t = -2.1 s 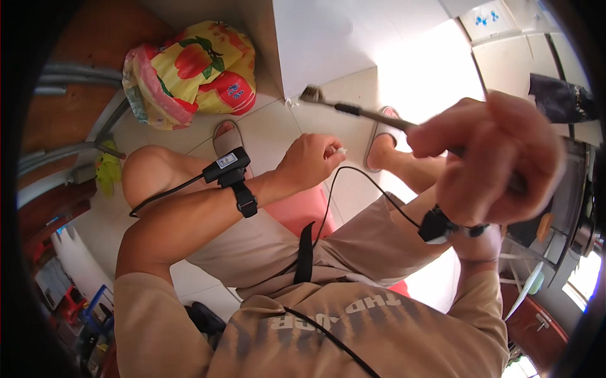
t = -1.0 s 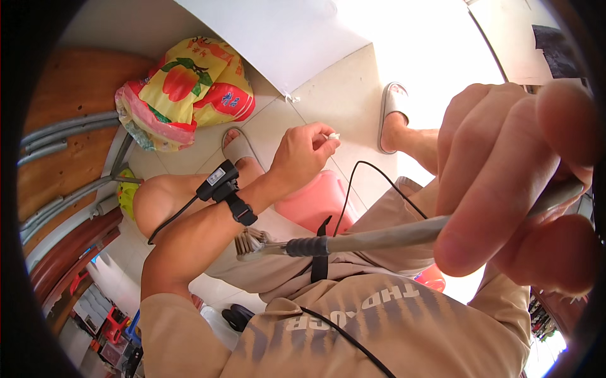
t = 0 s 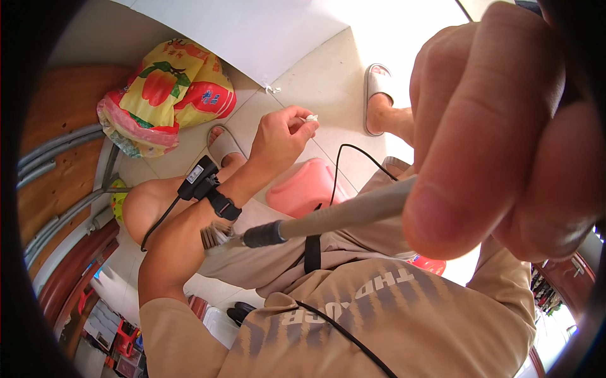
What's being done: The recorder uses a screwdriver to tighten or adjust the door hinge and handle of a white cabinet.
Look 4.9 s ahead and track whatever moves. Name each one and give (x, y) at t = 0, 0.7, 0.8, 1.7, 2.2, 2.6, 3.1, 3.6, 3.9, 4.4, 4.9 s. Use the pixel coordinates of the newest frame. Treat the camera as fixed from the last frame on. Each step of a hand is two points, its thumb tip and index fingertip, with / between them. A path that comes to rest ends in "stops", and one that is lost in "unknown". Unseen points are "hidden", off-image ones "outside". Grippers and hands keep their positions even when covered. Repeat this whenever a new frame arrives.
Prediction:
gray toothbrush: (365, 208) (378, 187) (394, 179) (344, 165) (348, 184) (338, 191) (342, 198) (354, 196) (355, 6) outside (262, 20)
small white tissue wad: (312, 118) (310, 117) (313, 116) (311, 117) (311, 115) (308, 115) (308, 115) (306, 115) (302, 99) (223, 39) (232, 47)
left hand: (317, 123)/(312, 118) (315, 122)/(309, 117) (316, 122)/(310, 118) (313, 121)/(308, 118) (314, 121)/(310, 118) (313, 119)/(308, 119) (312, 118)/(309, 119) (312, 118)/(309, 118) (303, 104)/(300, 99) (235, 40)/(228, 43) (240, 48)/(232, 53)
right hand: (444, 118)/(421, 53) (524, 136)/(516, 65) (530, 137)/(523, 67) (522, 106)/(511, 60) (517, 116)/(505, 75) (525, 113)/(513, 74) (538, 104)/(523, 68) (522, 54)/(494, 22) outside (307, 2)/outside (286, 22)/(275, 17)

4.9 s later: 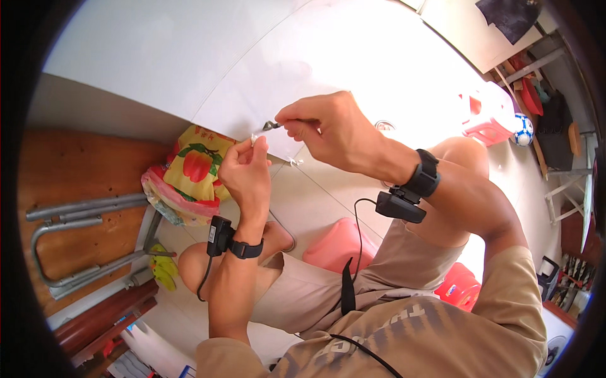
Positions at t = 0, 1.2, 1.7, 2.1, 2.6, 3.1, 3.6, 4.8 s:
gray toothbrush: (276, 124) (280, 112) (279, 113) (314, 91) (278, 101) (282, 115) (283, 124) (287, 106)
right hand: (293, 124)/(284, 120) (296, 115)/(287, 108) (292, 130)/(279, 125) (312, 93)/(305, 86) (300, 113)/(292, 105) (302, 123)/(291, 118) (295, 130)/(286, 123) (306, 105)/(290, 102)

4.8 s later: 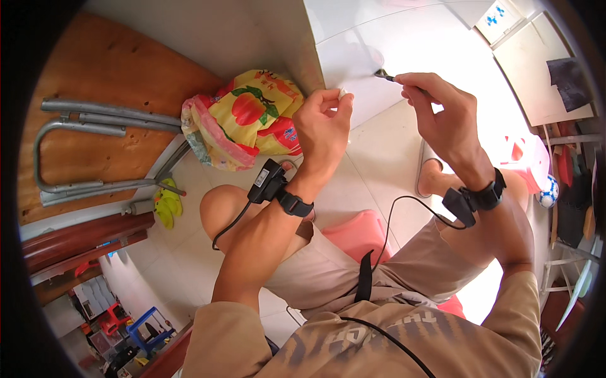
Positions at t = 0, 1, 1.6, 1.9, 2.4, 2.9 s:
gray toothbrush: (398, 80) (410, 83) (394, 85) (421, 70) (421, 68) (408, 77)
small white tissue wad: (343, 93) (347, 95) (355, 102) (371, 113) (394, 158) (400, 164)
left hand: (350, 97)/(341, 96) (353, 101)/(345, 101) (360, 108)/(353, 106) (373, 118)/(366, 116) (393, 159)/(388, 155) (401, 171)/(395, 164)
right hand: (413, 88)/(405, 78) (416, 91)/(412, 80) (405, 93)/(399, 84) (432, 76)/(429, 67) (440, 78)/(436, 69) (426, 85)/(421, 75)

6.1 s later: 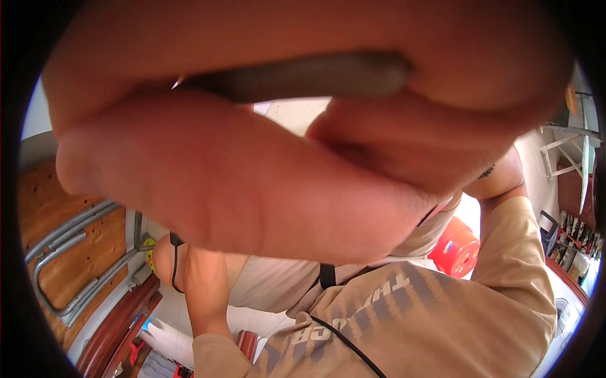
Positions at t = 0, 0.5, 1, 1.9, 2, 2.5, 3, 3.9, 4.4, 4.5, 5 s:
gray toothbrush: (275, 80) (315, 50) (295, 23) (217, 23) (200, 10) hidden hidden (218, 42) (192, 74) (202, 81) (177, 91)
small white tissue wad: hidden hidden (216, 108) (181, 111) (174, 111) (177, 100) (182, 91) (226, 86) (222, 91) (221, 98) (224, 96)
right hand: (204, 146)/(164, 139) (207, 123)/(171, 117) (205, 60)/(169, 60) (221, 39)/(200, 41) (205, 26)/(176, 31) (238, 9)/(227, 6) (223, 7)/(213, 12) (258, 40)/(229, 50) (245, 71)/(206, 88) (250, 81)/(217, 94) (232, 89)/(193, 103)

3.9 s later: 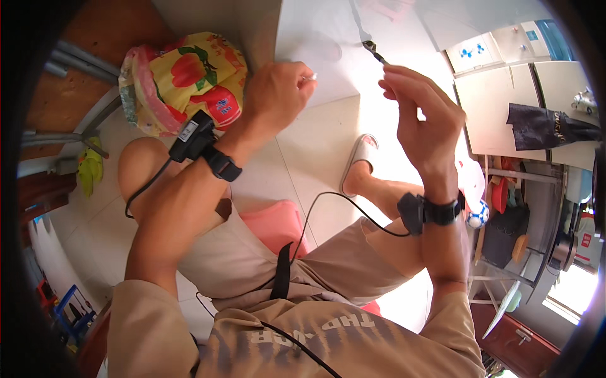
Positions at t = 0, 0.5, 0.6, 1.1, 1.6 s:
gray toothbrush: (384, 62) (366, 63) (351, 69) (355, 61) (371, 50)
right hand: (402, 87)/(389, 76) (392, 99)/(376, 85) (376, 103)/(359, 90) (383, 102)/(377, 88) (412, 101)/(399, 93)

